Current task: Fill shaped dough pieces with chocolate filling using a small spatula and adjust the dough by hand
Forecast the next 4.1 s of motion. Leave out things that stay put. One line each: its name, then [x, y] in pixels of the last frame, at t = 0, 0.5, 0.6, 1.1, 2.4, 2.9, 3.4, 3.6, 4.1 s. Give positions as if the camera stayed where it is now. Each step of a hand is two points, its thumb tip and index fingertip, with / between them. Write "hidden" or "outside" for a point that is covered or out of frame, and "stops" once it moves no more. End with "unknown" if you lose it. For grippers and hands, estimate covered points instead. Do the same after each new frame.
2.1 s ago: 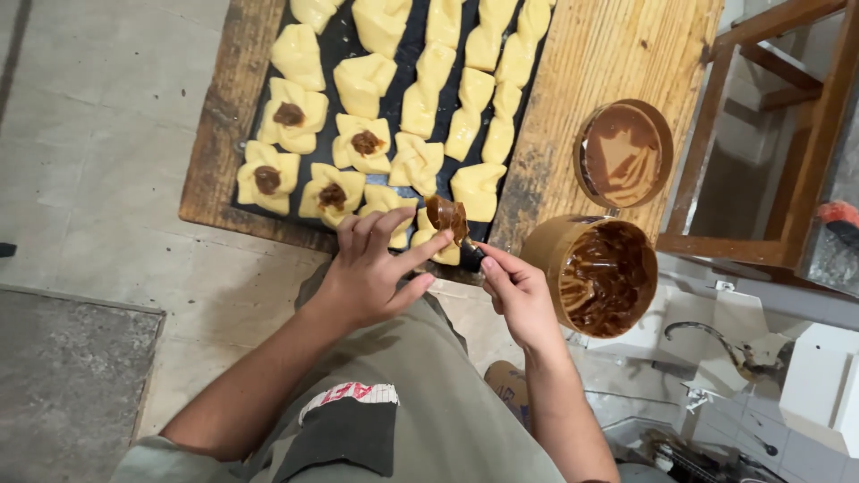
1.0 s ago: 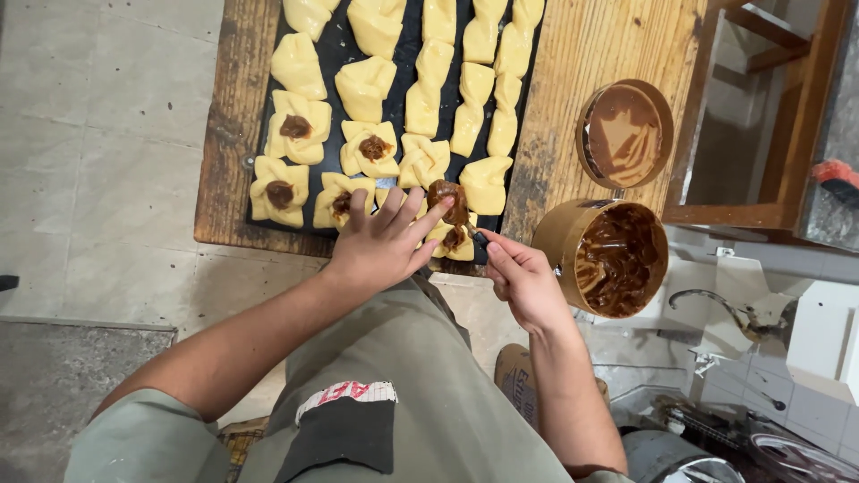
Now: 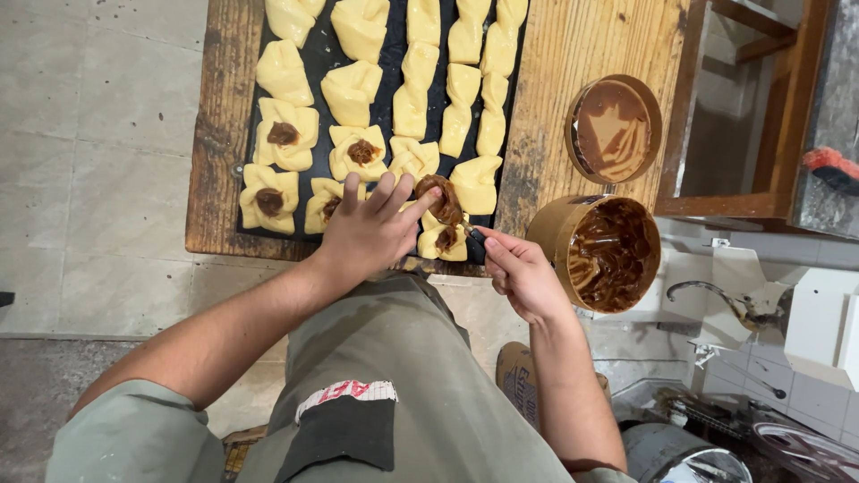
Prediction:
small black-handled spatula: [460, 224] [460, 222] [463, 219] [473, 218] [444, 212] [443, 199] [446, 199] [457, 202] [455, 203]
left hand: [411, 223]/[432, 193] [403, 218]/[421, 192] [403, 217]/[416, 191] [415, 196]/[419, 170] [416, 160]/[428, 153] [411, 164]/[428, 170] [426, 188]/[425, 160] [415, 187]/[421, 154] [415, 183]/[413, 172]
right hand: [489, 241]/[476, 225] [491, 241]/[475, 226] [494, 239]/[478, 224] [495, 240]/[481, 224] [464, 233]/[457, 216] [456, 211]/[450, 196] [459, 210]/[453, 198] [469, 218]/[463, 205] [469, 217]/[462, 205]

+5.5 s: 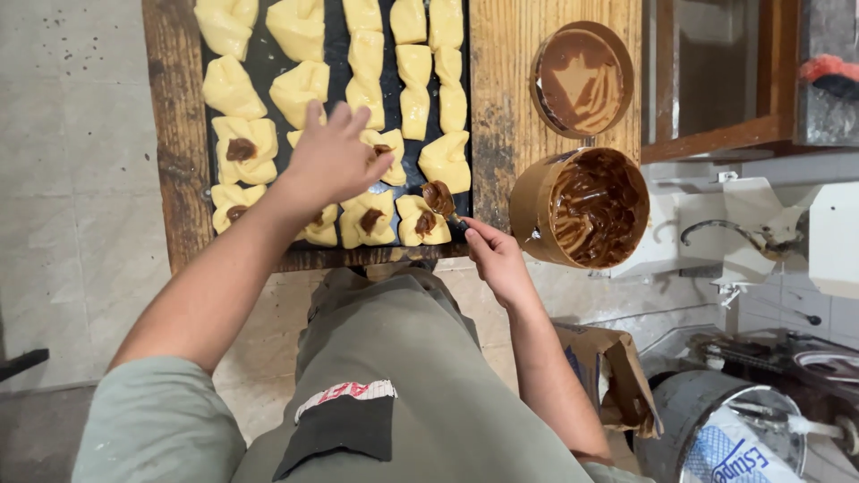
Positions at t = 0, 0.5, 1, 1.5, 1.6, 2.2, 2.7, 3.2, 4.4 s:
small black-handled spatula: [450, 213] [449, 221] [598, 244] [594, 225] [587, 218] stops
left hand: [391, 159]/[364, 165] [399, 186]/[417, 154] [511, 255]/[504, 239] [577, 278]/[584, 238] [574, 276]/[585, 239] [571, 278]/[587, 247] [567, 279]/[585, 252] [555, 275]/[564, 263] [549, 229]/[575, 197]
right hand: [470, 232]/[461, 218] [483, 239]/[468, 224] [646, 265]/[630, 256] [649, 245]/[638, 236] [643, 241]/[635, 231] [645, 236]/[632, 229] [647, 236]/[634, 231] stops

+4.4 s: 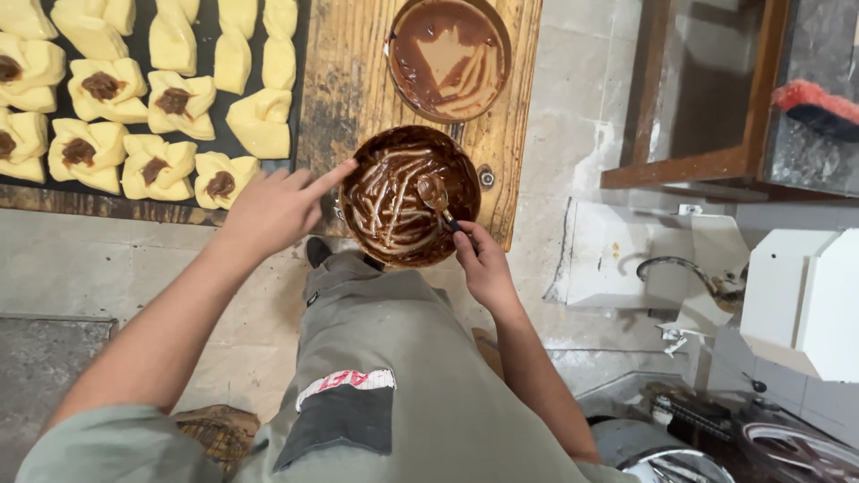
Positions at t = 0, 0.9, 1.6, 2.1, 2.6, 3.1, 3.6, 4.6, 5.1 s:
small black-handled spatula: [444, 212] [442, 206] [447, 208] [479, 211] [424, 197] [422, 205] [422, 205] hidden hidden
round cardboard lid: [448, 58] [448, 58] [448, 58] [448, 58] [448, 58] [448, 58] [455, 42] [389, 190] [399, 199]
left hand: [316, 200]/[351, 167] [279, 211]/[320, 190] [318, 231]/[343, 147] [270, 224]/[264, 193] [278, 261]/[269, 239] [251, 293]/[242, 275] [240, 320]/[233, 306] [315, 258]/[318, 238] [318, 237]/[310, 221]
right hand: [460, 234]/[448, 228] [459, 230]/[446, 224] [459, 232]/[444, 226] [474, 227]/[472, 217] [396, 213]/[397, 181] [486, 91]/[515, 85] [508, 67]/[533, 41] [409, 264]/[403, 262] [410, 278]/[409, 241]

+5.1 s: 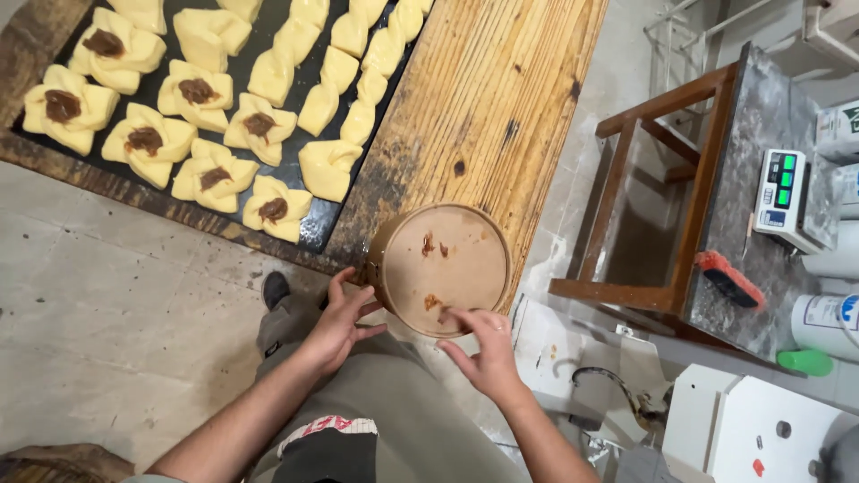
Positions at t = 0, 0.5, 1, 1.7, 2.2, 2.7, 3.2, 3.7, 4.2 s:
cardboard tub of chocolate filling: [438, 268] [436, 270] [473, 233] [499, 238] stops
round cardboard lid: [447, 270] [445, 271] [491, 230] [526, 249] stops
black baking tray of shaped dough: [242, 87] [242, 87] [242, 87] [180, 13] outside [52, 31] [130, 40] [99, 27] [201, 40]
folded dough piece: [327, 168] [327, 168] [327, 168] [316, 162] [190, 181] [3, 190] [78, 198] outside outside
left hand: [371, 286]/[354, 267] [399, 290]/[363, 260] [384, 254]/[378, 222] outside outside/[24, 203] outside outside outside outside
right hand: [437, 343]/[449, 309] [492, 279]/[508, 271] [518, 293]/[502, 285] [311, 232]/[329, 230] [150, 252]/[187, 251] [339, 214]/[341, 225] [411, 98]/[426, 109] [316, 203]/[339, 215] [263, 307]/[282, 318]

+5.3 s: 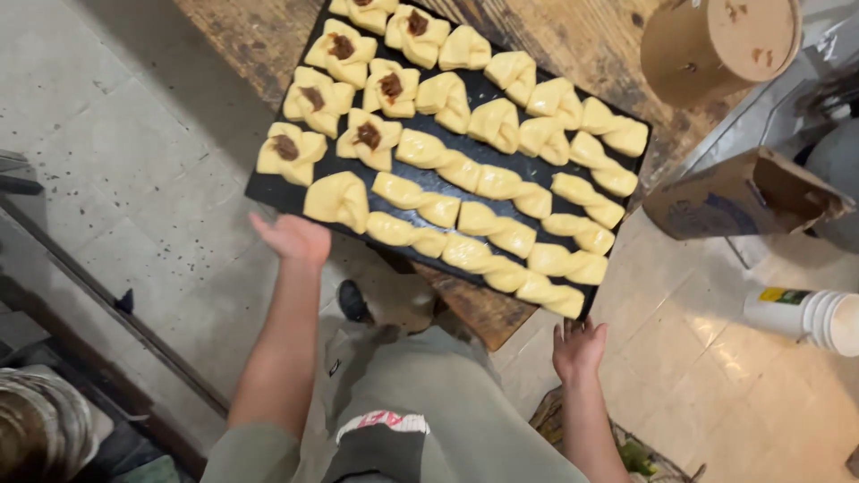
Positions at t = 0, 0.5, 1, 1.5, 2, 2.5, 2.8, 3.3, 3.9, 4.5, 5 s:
black baking tray of shaped dough: [454, 158] [458, 131] [465, 135] [444, 110] stops
folded dough piece: [337, 200] [333, 151] [328, 149] [302, 120] [310, 113] [317, 115] [318, 115] [320, 120] [324, 124] [322, 133] [322, 133]
left hand: [246, 210]/[280, 188] [236, 138]/[279, 149] [115, 147]/[194, 101] [242, 150]/[255, 121] [302, 156]/[307, 114] [295, 142]/[298, 123] [296, 151]/[305, 124] [290, 148]/[297, 125] [319, 162]/[327, 134] [367, 206]/[374, 171] [362, 187]/[355, 178]
right hand: [607, 320]/[588, 312] [591, 307]/[565, 285] [573, 283]/[584, 274] [390, 207]/[407, 200] [304, 163]/[332, 139] [318, 145]/[340, 144] [310, 145]/[334, 133] [309, 150]/[330, 141] [355, 190]/[368, 180] [380, 202]/[402, 190] [409, 199]/[412, 197]

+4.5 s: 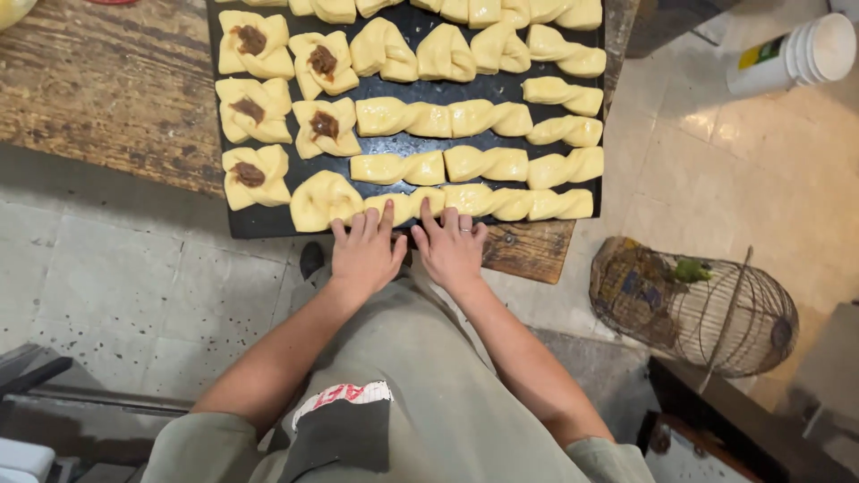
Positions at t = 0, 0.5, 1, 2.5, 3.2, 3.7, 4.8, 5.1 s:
left hand: [404, 240]/[389, 205] [390, 227]/[376, 221] [394, 199]/[384, 174] [367, 75]/[357, 33] [370, 67]/[367, 55] [374, 77]/[365, 68] outside outside
right hand: [413, 230]/[422, 205] [439, 214]/[436, 208] [415, 180]/[419, 183] [408, 95]/[413, 67] [397, 53]/[405, 62] [392, 56]/[404, 75] outside outside

